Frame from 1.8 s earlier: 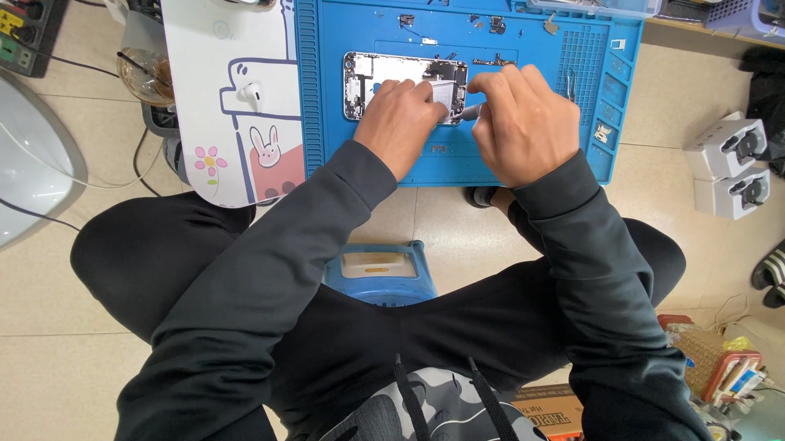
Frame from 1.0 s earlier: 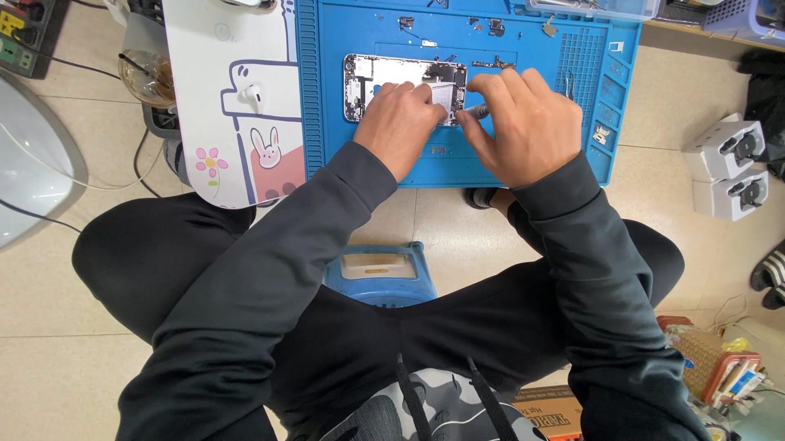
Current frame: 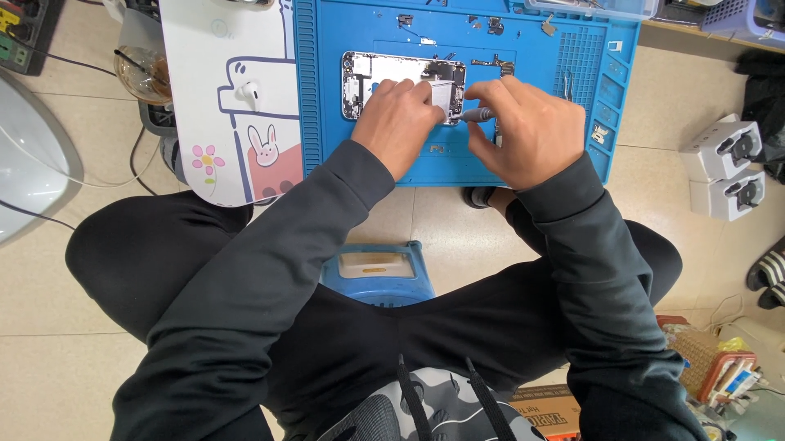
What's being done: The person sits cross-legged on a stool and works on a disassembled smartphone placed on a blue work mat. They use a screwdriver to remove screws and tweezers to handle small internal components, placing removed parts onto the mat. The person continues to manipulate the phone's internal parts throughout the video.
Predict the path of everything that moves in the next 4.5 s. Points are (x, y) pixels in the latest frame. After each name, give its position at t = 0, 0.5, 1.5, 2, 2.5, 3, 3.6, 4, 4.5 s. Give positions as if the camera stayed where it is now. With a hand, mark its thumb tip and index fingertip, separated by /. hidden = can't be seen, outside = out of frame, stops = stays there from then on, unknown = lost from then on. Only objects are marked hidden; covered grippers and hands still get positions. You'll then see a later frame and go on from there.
small silver screwdriver: (477, 115) (478, 114) (478, 115) (469, 115) (469, 117) (476, 116) (668, 2) outside outside
right hand: (474, 114)/(472, 96) (474, 114)/(472, 96) (463, 109)/(468, 97) (493, 113)/(466, 105) (465, 124)/(466, 101) (482, 114)/(470, 106) outside outside (609, 30)/(619, 42)

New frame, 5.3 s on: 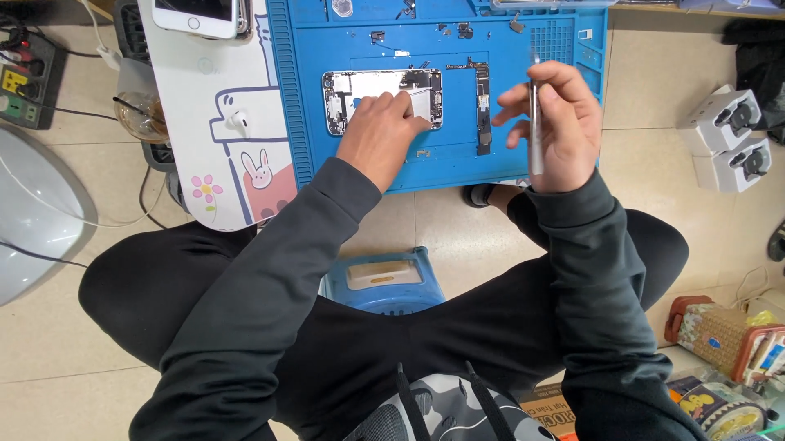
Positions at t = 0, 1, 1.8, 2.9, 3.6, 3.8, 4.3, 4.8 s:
curved metal tweezers: (536, 116) (467, 114) (466, 117) (460, 121) (477, 109) (477, 105) (472, 103) (470, 129)
tiny metal bracket: hidden hidden hidden hidden hidden hidden (428, 127) (425, 107)
left hand: (402, 129)/(426, 124) (417, 137)/(421, 129) (420, 137)/(421, 128) (399, 126)/(417, 125) (418, 128)/(428, 111) (424, 118)/(426, 116) (421, 123)/(422, 121) (420, 113)/(420, 104)
right hand: (547, 90)/(531, 75) (453, 118)/(449, 115) (450, 118)/(448, 116) (444, 124)/(446, 121) (452, 114)/(450, 119) (450, 111)/(447, 115) (450, 107)/(446, 112) (456, 119)/(457, 105)

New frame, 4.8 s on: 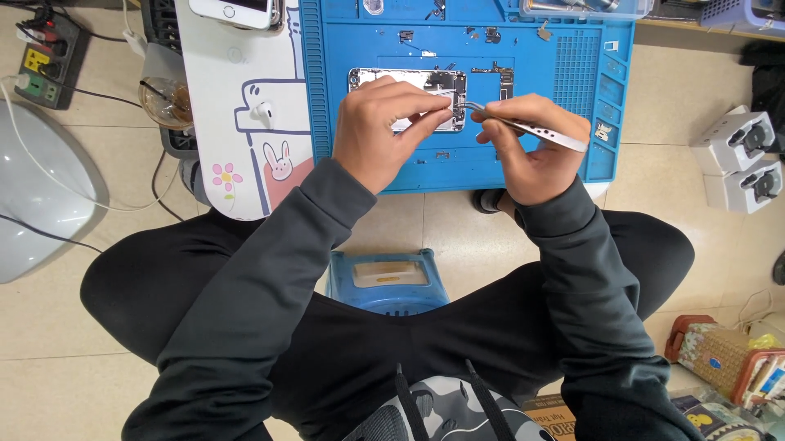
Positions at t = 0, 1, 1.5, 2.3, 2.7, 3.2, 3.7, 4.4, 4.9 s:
curved metal tweezers: (527, 126) (524, 132) (523, 135) (522, 134) (472, 165) (430, 175) (428, 173) (535, 101) (482, 129)
tiny metal bracket: (455, 107) (461, 109) (461, 108) (459, 112) (418, 159) (392, 166) (393, 165) (421, 159) (421, 159)
left hand: (449, 113)/(450, 104) (458, 115)/(460, 104) (458, 116)/(459, 105) (461, 119)/(461, 107) (388, 123)/(402, 91) (388, 135)/(402, 94) (387, 127)/(401, 95) (419, 95)/(410, 86) (436, 84)/(426, 84)
right hand: (486, 120)/(488, 107) (483, 122)/(488, 113) (480, 122)/(486, 114) (478, 123)/(483, 114) (440, 161)/(439, 156) (407, 171)/(406, 165) (404, 171)/(403, 164) (511, 84)/(501, 79) (469, 107)/(466, 109)

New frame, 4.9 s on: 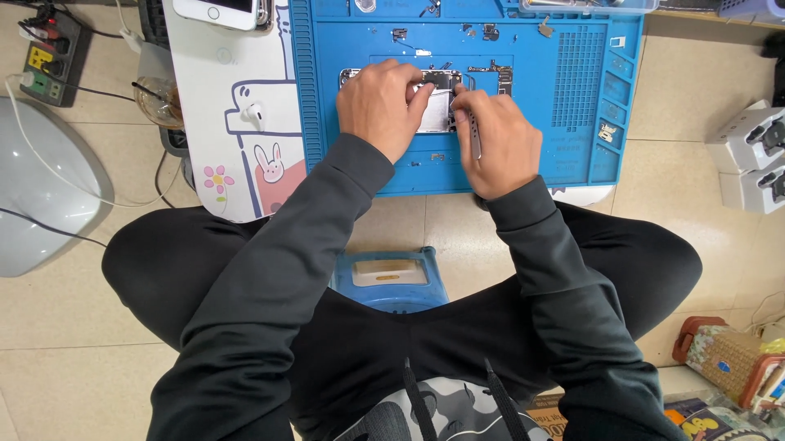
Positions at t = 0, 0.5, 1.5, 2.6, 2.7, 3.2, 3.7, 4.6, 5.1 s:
curved metal tweezers: (475, 132) (473, 135) (484, 122) (481, 124) (481, 125) (478, 127) (481, 124) (491, 113) (486, 108)
black speaker and flex cable assembly: (438, 80) (443, 79) (448, 80) (448, 81) (449, 82) (447, 80) (446, 79) (441, 97) (434, 97)
left hand: (430, 84)/(419, 84) (431, 86)/(431, 79) (434, 88)/(445, 81) (449, 95)/(445, 68) (449, 95)/(446, 69) (452, 90)/(449, 69) (449, 88)/(444, 65) (454, 102)/(428, 78) (445, 101)/(448, 85)
right hand: (461, 109)/(458, 112) (480, 128)/(458, 116) (483, 119)/(466, 108) (473, 119)/(471, 115) (473, 118)/(470, 116) (473, 123)/(465, 116) (460, 124)/(468, 114) (465, 100)/(478, 102) (459, 96)/(468, 96)

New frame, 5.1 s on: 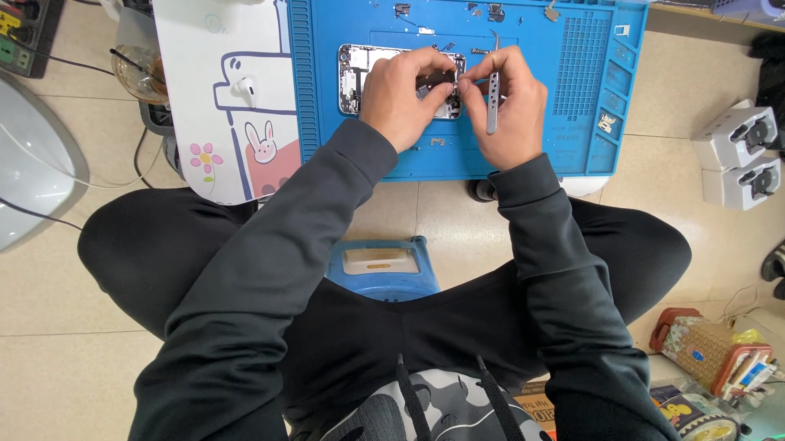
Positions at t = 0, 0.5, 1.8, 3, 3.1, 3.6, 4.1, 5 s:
curved metal tweezers: (493, 93) (491, 103) (518, 100) outside outside outside (560, 81) (493, 101)
black speaker and flex cable assembly: (439, 80) (441, 75) (422, 69) outside outside outside stops
left hand: (450, 84)/(453, 68) (453, 82)/(453, 60) (440, 73)/(436, 53) (382, 96)/(373, 68) (384, 100)/(376, 74) (404, 124)/(401, 89) (424, 114)/(429, 87) (439, 112)/(451, 86)
right hand: (465, 79)/(476, 79) (458, 106)/(478, 96) (469, 86)/(497, 84) outside outside outside (544, 63)/(524, 61) (481, 95)/(473, 85)

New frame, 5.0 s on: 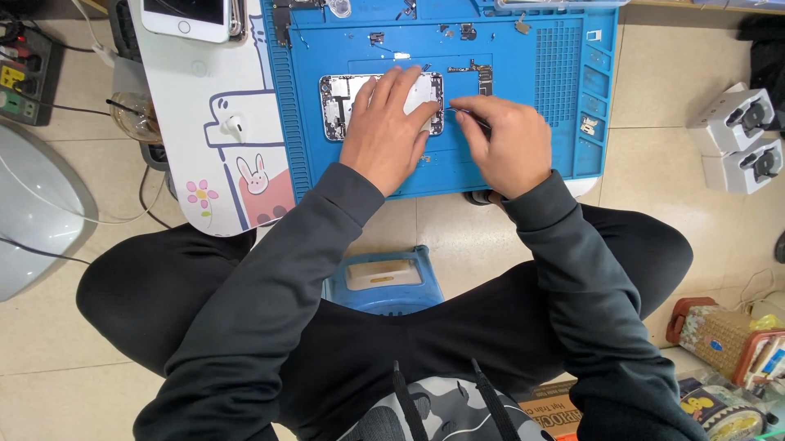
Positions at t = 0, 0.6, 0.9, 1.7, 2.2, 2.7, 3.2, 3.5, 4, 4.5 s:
right hand: (461, 112)/(453, 102) (456, 111)/(452, 101) (456, 111)/(451, 101) (451, 115)/(450, 112) (453, 107)/(450, 106) (452, 106)/(448, 107) (453, 106)/(455, 129) (453, 105)/(449, 107) (453, 99)/(446, 113) (455, 97)/(449, 97)

